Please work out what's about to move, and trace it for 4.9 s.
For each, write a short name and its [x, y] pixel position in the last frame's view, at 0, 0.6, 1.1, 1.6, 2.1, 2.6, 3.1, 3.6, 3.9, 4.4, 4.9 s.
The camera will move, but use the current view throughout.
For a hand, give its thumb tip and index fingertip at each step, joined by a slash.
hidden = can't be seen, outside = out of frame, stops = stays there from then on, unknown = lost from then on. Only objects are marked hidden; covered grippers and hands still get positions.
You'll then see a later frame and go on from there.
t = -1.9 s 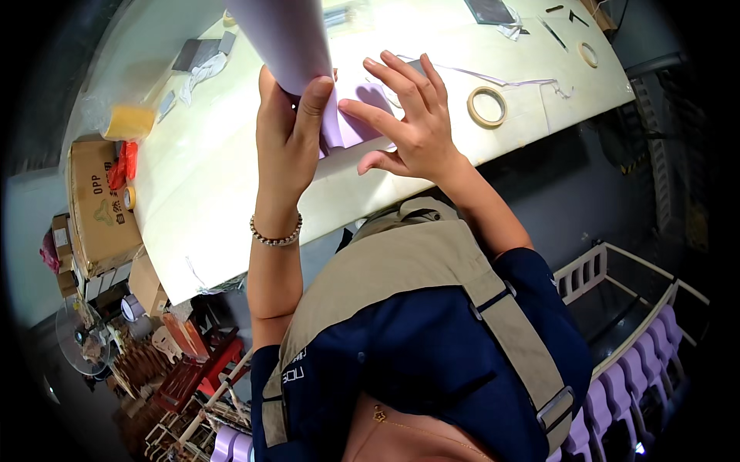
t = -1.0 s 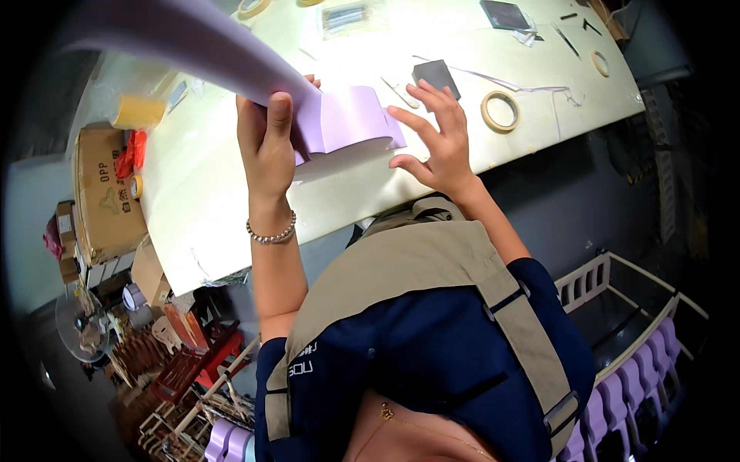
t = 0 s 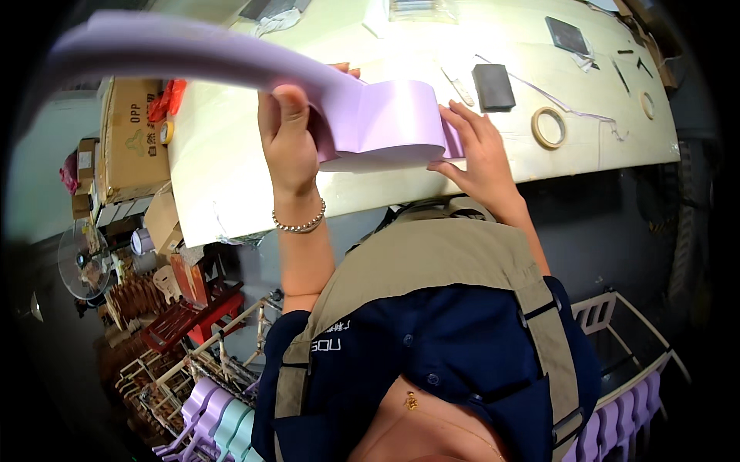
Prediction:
lavender ukulele: [341, 110] [394, 87] [391, 76] [391, 86] [377, 91] [385, 97] [358, 95] [365, 119] [370, 128] [340, 121] [280, 151]
roll of beige masking tape: [548, 127] [546, 128] [478, 78] [475, 74] [471, 71] [473, 64] [456, 19] [435, 62] [426, 45] [515, 91] [529, 124]
left hand: [273, 90]/[320, 65] [393, 46]/[389, 40] [373, 59]/outside [440, 89]/[444, 61] [418, 82]/[408, 32] [426, 76]/[428, 73] [353, 58]/[363, 51] [362, 73]/[366, 32] [385, 69]/[391, 28] [345, 78]/[216, 58] [206, 153]/[227, 139]
right hand: [436, 164]/[443, 110] [531, 142]/[543, 139] [492, 101]/[478, 83] [459, 112]/[462, 86] [465, 92]/[475, 66] [451, 77]/[447, 69] [404, 70]/[410, 50] [420, 104]/[426, 101] [402, 111]/[403, 100] [493, 75]/[495, 60] [460, 120]/[441, 116]

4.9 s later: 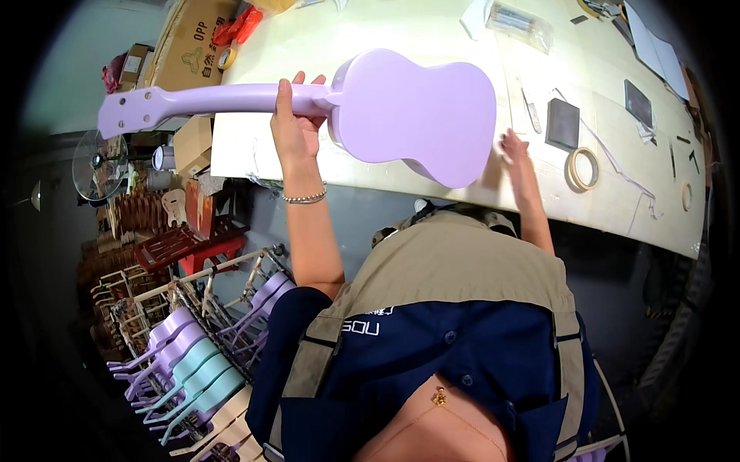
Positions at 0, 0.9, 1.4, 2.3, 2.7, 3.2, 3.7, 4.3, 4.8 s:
lavender ukulele: [353, 106] [349, 145] [356, 142] [389, 135] [392, 129] [399, 110] [419, 105] [408, 98] [472, 100]
roll of beige masking tape: [583, 169] [583, 169] [583, 169] [583, 169] [583, 169] [583, 169] [583, 169] [582, 163] [546, 80]
left hand: [280, 81]/[301, 76] [269, 138]/[291, 123] [265, 134]/[291, 120] [303, 145]/[329, 118] [316, 138]/[338, 110] [281, 83]/[228, 68] [201, 72]/[203, 27] [364, 25]/[263, 0] [497, 63]/[503, 35]
right hand: [527, 141]/[508, 131] [528, 142]/[490, 123] [531, 139]/[493, 124] [503, 172]/[508, 141] [500, 163]/[504, 132] [487, 176]/[491, 141] [484, 171]/[486, 150] [566, 161]/[581, 161] [551, 109]/[544, 96]

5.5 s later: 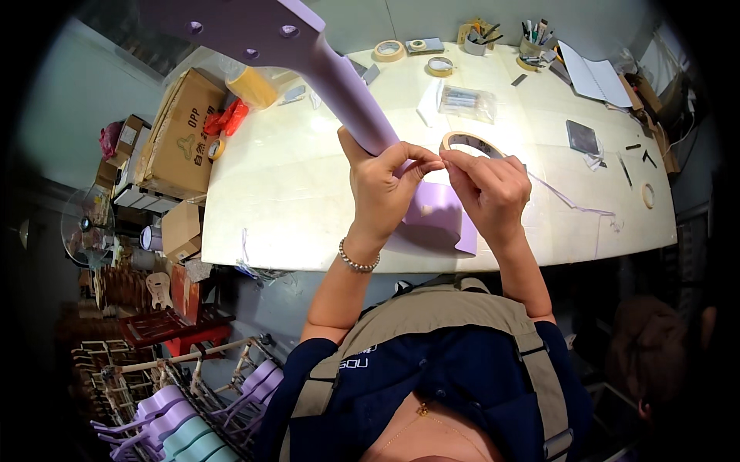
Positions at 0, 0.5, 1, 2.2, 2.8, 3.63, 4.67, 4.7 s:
lavender ukulele: [414, 191] [387, 186] [386, 190] [383, 181] [350, 197] [358, 176] [385, 182] [389, 178]
roll of beige masking tape: [472, 151] [453, 126] [422, 106] [398, 55] [540, 221] [539, 225] [545, 217] [544, 219]
left hand: [421, 162]/[431, 156] [361, 150]/[386, 141] [360, 145]/[380, 129] [374, 150]/[274, 132] [304, 163]/[324, 159] [270, 172]/[275, 144] [331, 142]/[270, 127] [336, 137]/[271, 118]
right hand: [454, 163]/[451, 155] [449, 137]/[454, 91] [408, 133]/[410, 127] [351, 104]/[381, 79] [526, 222]/[538, 207] [482, 203]/[460, 195] [515, 222]/[531, 217] [522, 223]/[538, 220]

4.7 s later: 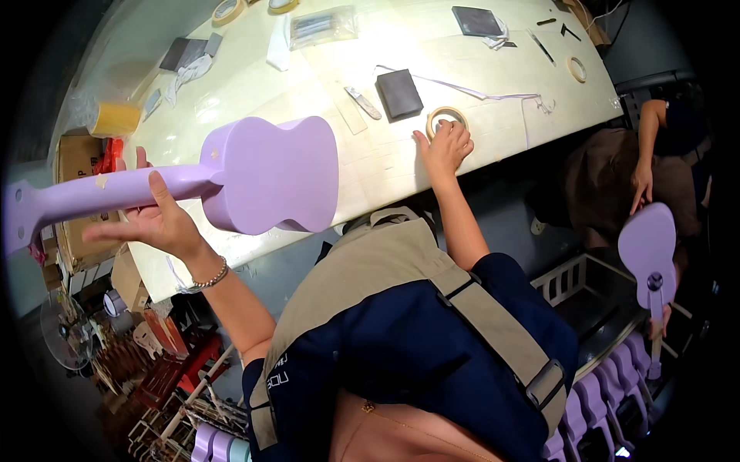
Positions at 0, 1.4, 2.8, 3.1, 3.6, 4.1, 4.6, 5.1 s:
lavender ukulele: [220, 177] [195, 212] [199, 211] [205, 210] [181, 203] [209, 202] [175, 313] [199, 373]
roll of beige masking tape: [446, 124] [232, 68] hidden hidden [441, 127] [439, 137] stops
left hand: [147, 174]/[88, 205] [178, 194]/[174, 191] [176, 200]/[165, 183] [175, 193]/[158, 174] [108, 234]/[123, 161] [99, 230]/[100, 216] [138, 287]/[138, 291] [180, 361]/[180, 360]
right hand: [426, 132]/[444, 124] [283, 33]/[278, 14] unknown

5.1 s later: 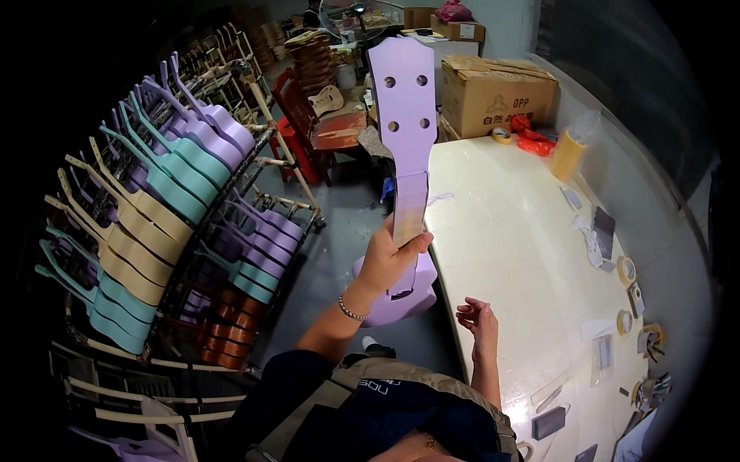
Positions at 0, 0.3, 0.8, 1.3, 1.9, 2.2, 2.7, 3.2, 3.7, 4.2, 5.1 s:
lavender ukulele: [405, 248] [336, 215] [276, 198] [289, 171] [297, 126] [296, 136] [293, 152] [293, 158] [294, 160] [299, 181] [289, 186]
left hand: [430, 237]/[422, 230] [366, 218]/[360, 206] [310, 198]/[301, 196] [306, 181]/[302, 178] [292, 163]/[296, 165] [289, 167]/[293, 169] [294, 170]/[297, 173] [295, 173]/[298, 177] [295, 177]/[300, 181] [319, 190]/[317, 184] [339, 316]/[334, 325]
right hand: [488, 302]/[466, 300] [413, 254]/[399, 255] [316, 215]/[332, 192] [315, 101]/[329, 94] [330, 97]/[343, 87] [336, 107]/[351, 100] [337, 113]/[353, 113] [347, 110]/[353, 120] [350, 114]/[352, 124] [308, 159]/[328, 147] [306, 184]/[306, 181]

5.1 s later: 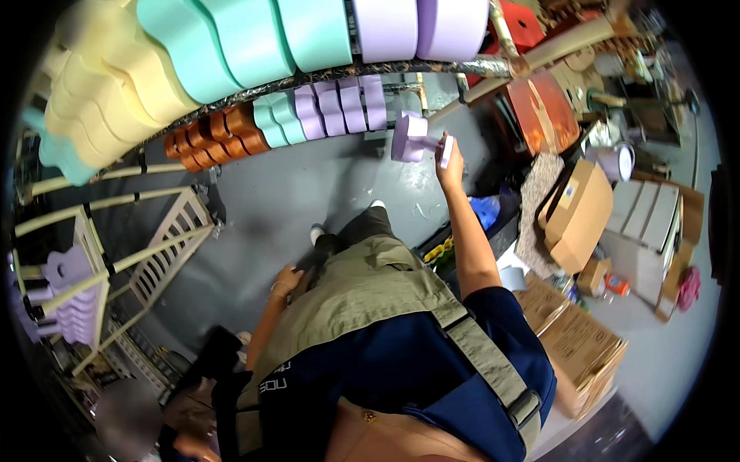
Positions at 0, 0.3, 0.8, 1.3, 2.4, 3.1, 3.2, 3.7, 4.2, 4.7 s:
lavender ukulele: [419, 140] [404, 95] [393, 105] [395, 103] hidden hidden hidden hidden hidden hidden
lavender ukulele: [67, 266] [67, 266] [67, 266] [67, 266] [63, 223] [116, 371] [159, 404] [303, 450] [331, 440] [342, 431]
left hand: [302, 272]/[294, 265] [313, 298]/[309, 300] [324, 326]/[321, 327] [340, 295]/[341, 295] [280, 316]/[287, 312] [192, 401]/[197, 405] [190, 433]/[202, 440] outside/[377, 460] outside [380, 441]/[388, 433]
right hand: [439, 146]/[445, 141] [420, 89]/[424, 84] [405, 63]/[406, 66] [374, 210]/[378, 209] [40, 221]/[37, 208] [108, 379]/[102, 378] [166, 403]/[161, 413] [265, 440]/[258, 444] [290, 431]/[306, 421] [296, 441]/[314, 431]

